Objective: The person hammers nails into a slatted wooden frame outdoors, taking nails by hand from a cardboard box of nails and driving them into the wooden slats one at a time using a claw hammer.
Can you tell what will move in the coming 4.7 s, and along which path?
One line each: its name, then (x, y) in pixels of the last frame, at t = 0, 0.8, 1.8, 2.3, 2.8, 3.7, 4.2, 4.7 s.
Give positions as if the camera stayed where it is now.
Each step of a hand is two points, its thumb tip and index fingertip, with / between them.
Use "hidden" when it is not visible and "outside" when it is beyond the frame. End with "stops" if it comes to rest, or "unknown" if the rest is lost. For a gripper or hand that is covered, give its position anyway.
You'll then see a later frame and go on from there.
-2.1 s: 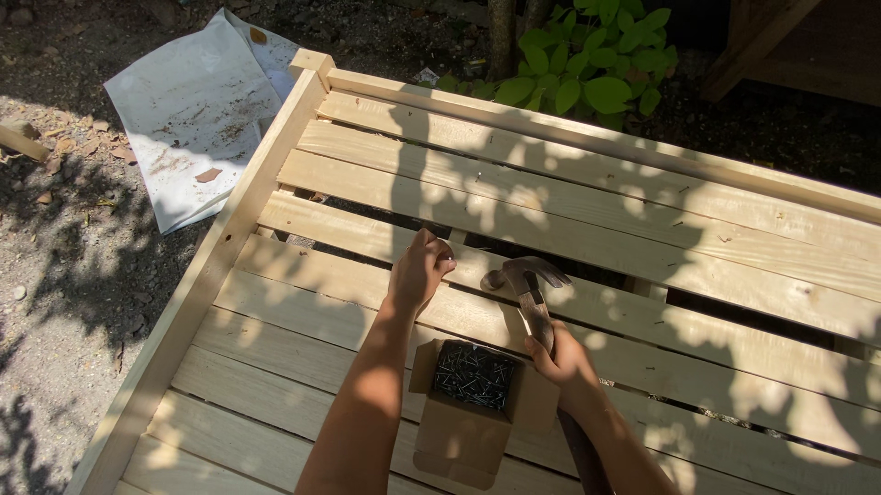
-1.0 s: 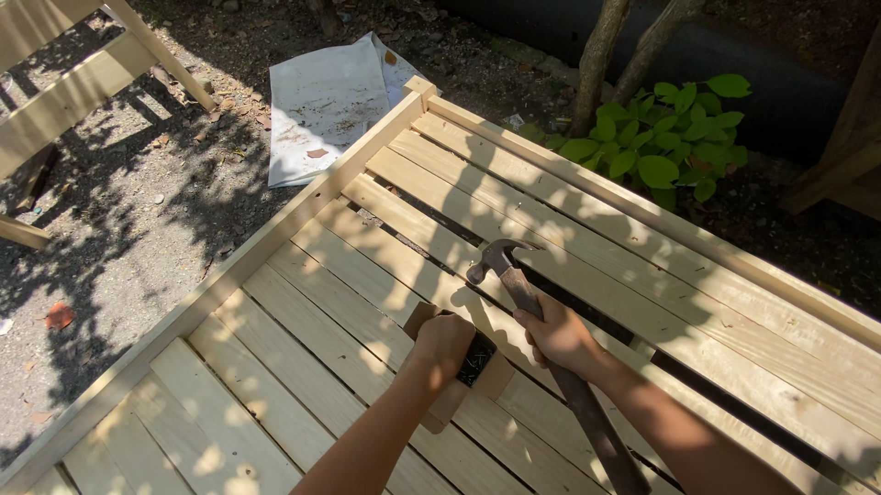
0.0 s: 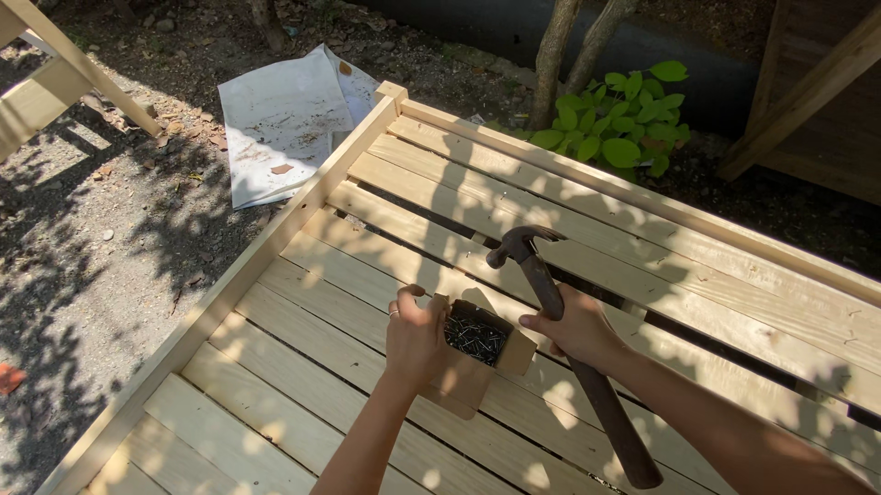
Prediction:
claw hammer: (569, 334) (673, 371) (519, 330) (516, 368) (518, 379) (512, 395) (502, 405) (492, 409)
cardboard box of nails: (472, 349) (582, 368) (598, 385) stops
left hand: (441, 310)/(441, 308) (550, 331)/(557, 331) (472, 264)/(477, 273) (483, 290)/(482, 291) (485, 289)/(486, 289) (470, 293)/(467, 298) (457, 351)/(450, 348) (445, 352)/(433, 354)
right hand: (523, 321)/(547, 317) (634, 345)/(656, 344) (502, 301)/(516, 300) (500, 344)/(514, 342) (504, 344)/(518, 345) (500, 360)/(516, 359) (493, 371)/(513, 366) (482, 386)/(508, 379)

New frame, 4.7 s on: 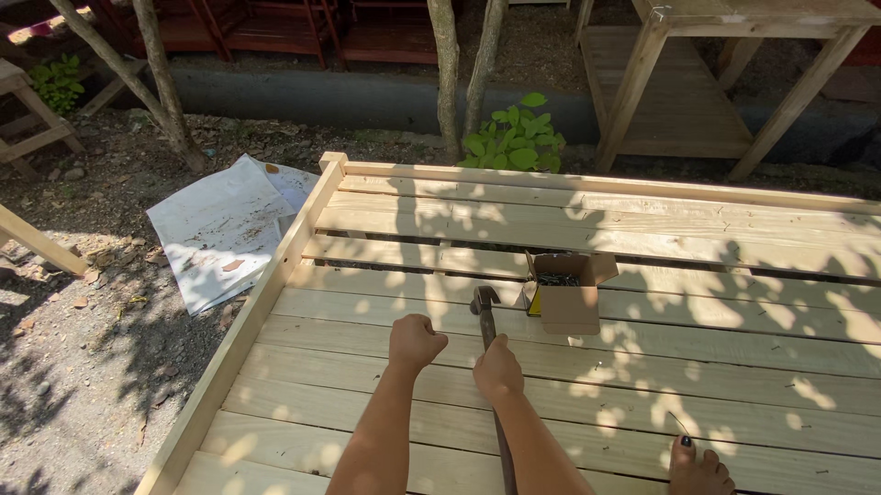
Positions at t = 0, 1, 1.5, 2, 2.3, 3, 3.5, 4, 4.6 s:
claw hammer: (496, 368) (501, 374) (506, 380) (508, 383) (507, 386) (507, 389) (493, 372) (472, 346) (472, 340)
small steel nail: hidden (419, 324) (407, 301) (432, 291) (433, 295) stops
left hand: (440, 334)/(431, 340) (428, 319)/(423, 324) (418, 295)/(416, 296) (439, 294)/(437, 297) (438, 297)/(436, 301) (437, 301)/(436, 305) (442, 306)/(438, 310) (444, 305)/(439, 307) (423, 303)/(427, 299)
right hand: (480, 351)/(498, 339) (487, 365)/(506, 355) (491, 373)/(506, 370) (494, 383)/(508, 381) (494, 386)/(507, 384) (494, 389)/(508, 387) (477, 366)/(490, 371) (454, 333)/(469, 339) (454, 327)/(470, 331)

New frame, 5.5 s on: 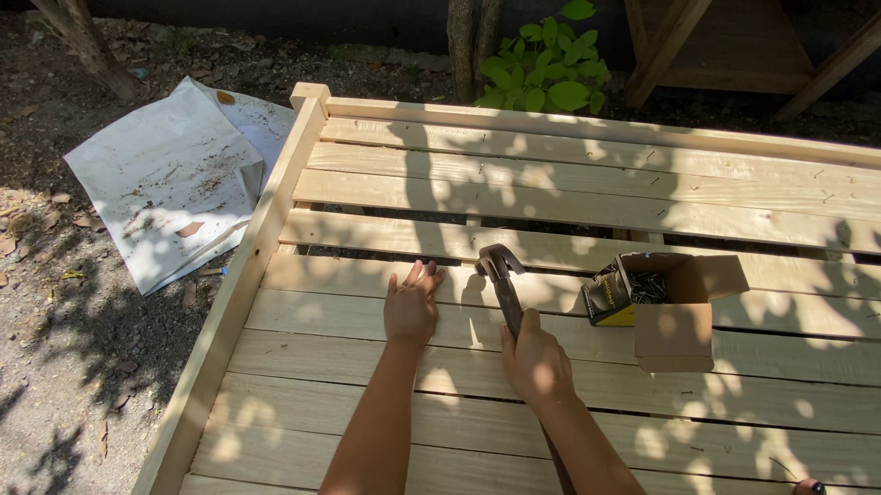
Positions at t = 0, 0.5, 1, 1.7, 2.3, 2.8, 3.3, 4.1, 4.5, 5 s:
claw hammer: (523, 344) (512, 354) (544, 388) (555, 378) (572, 380) (569, 385) (571, 382) (572, 389) stops
small steel nail: hidden hidden hidden hidden hidden (520, 314) (475, 376) (474, 375) (472, 371) (437, 331)
left hand: (428, 293)/(442, 274) (427, 299)/(429, 273) (443, 302)/(436, 278) (616, 263)/(613, 262) (627, 268)/(626, 265) (533, 307)/(531, 304) (486, 359)/(485, 355) (478, 359)/(477, 360) (472, 356)/(472, 351) (440, 327)/(446, 310)
right hand: (502, 328)/(520, 333) (493, 348)/(510, 353) (525, 380)/(532, 389) (647, 412)/(659, 413) (555, 379)/(559, 381) (545, 383)/(550, 382) (550, 385)/(557, 386) (549, 388)/(556, 388) (549, 385)/(556, 387) (547, 377)/(554, 384)

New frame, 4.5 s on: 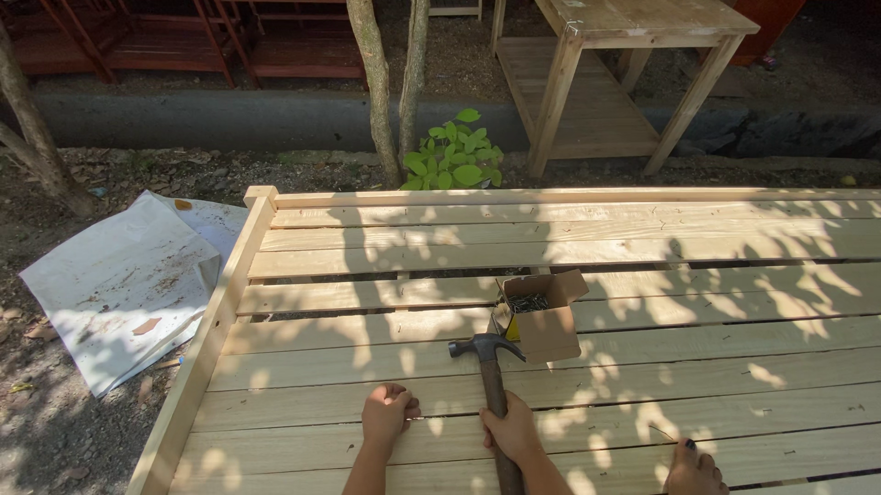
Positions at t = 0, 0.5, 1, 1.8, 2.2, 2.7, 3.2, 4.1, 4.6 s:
claw hammer: (497, 408) (498, 411) (499, 414) (500, 420) (504, 418) (466, 412) (460, 413) (455, 413) (478, 375)
small steel nail: (413, 404) (380, 374) (388, 338) (383, 358) (379, 358) (387, 357) (390, 364) hidden hidden
left hand: (411, 390)/(412, 387) (381, 369)/(386, 354) (392, 330)/(392, 327) (388, 356)/(387, 350) (381, 354)/(381, 350) (390, 355)/(386, 353) (391, 363)/(389, 361) (381, 339)/(379, 339) (377, 335)/(378, 334)
right hand: (477, 404)/(484, 405) (476, 398)/(483, 404) (479, 405)/(484, 410) (479, 413)/(485, 416) (484, 414)/(491, 419) (447, 403)/(452, 410) (443, 393)/(446, 405) (437, 396)/(443, 409) (435, 394)/(479, 364)

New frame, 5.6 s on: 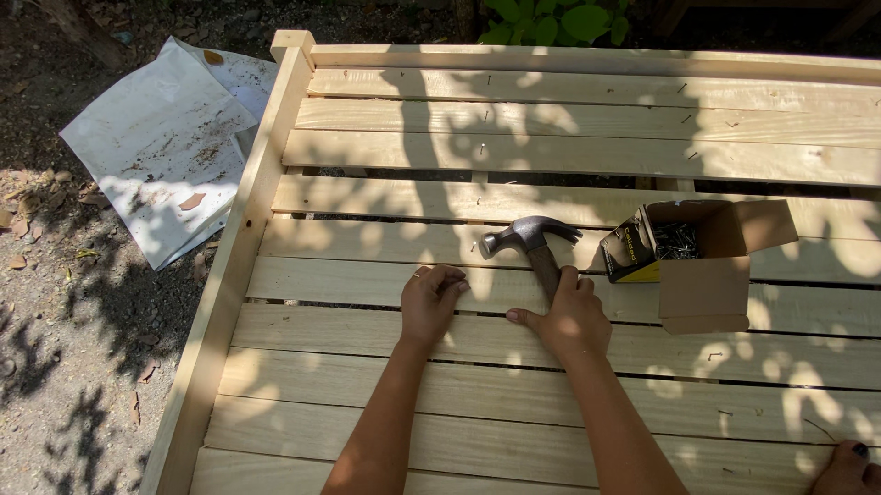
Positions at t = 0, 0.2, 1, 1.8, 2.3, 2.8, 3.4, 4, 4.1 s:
claw hammer: (563, 308) (563, 307) (564, 307) (556, 350) (537, 354) (550, 353) (524, 360) (534, 353) (522, 353)
small steel nail: (463, 283) (461, 283) (466, 283) (469, 284) (472, 285) (473, 287) (475, 296) stops
left hand: (464, 284)/(459, 277) (463, 282)/(460, 277) (466, 285)/(464, 264) (471, 287)/(460, 263) (471, 288)/(459, 261) (474, 284)/(458, 258) (441, 276)/(446, 258) stops
right hand: (503, 319)/(564, 280) (502, 319)/(561, 280) (504, 318)/(564, 278) (525, 345)/(541, 328) (511, 345)/(530, 344) (526, 343)/(542, 340) (503, 342)/(520, 350) (508, 340)/(524, 343) (503, 342)/(520, 349)

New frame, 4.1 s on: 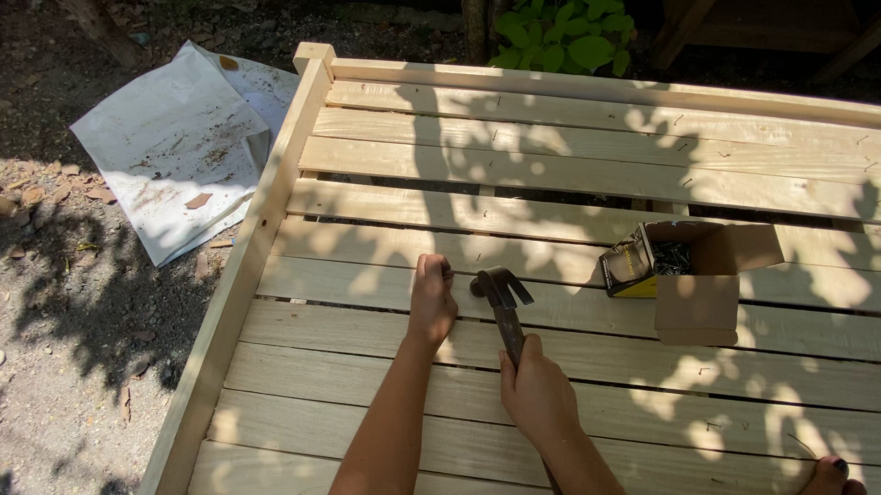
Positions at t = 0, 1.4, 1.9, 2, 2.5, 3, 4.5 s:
claw hammer: (522, 364) (676, 380) (773, 361) (760, 368) (748, 364) (727, 364) (536, 398)
left hand: (442, 280)/(447, 264) (594, 241)/(600, 224) (630, 237)/(627, 237) (629, 237)/(627, 233) (638, 233)/(635, 230) (639, 241)/(647, 237) (455, 322)/(448, 323)
right hand: (504, 352)/(520, 360) (635, 398)/(641, 378) (736, 362)/(738, 345) (721, 368)/(724, 353) (710, 369)/(712, 350) (691, 368)/(693, 350) (513, 395)/(520, 391)

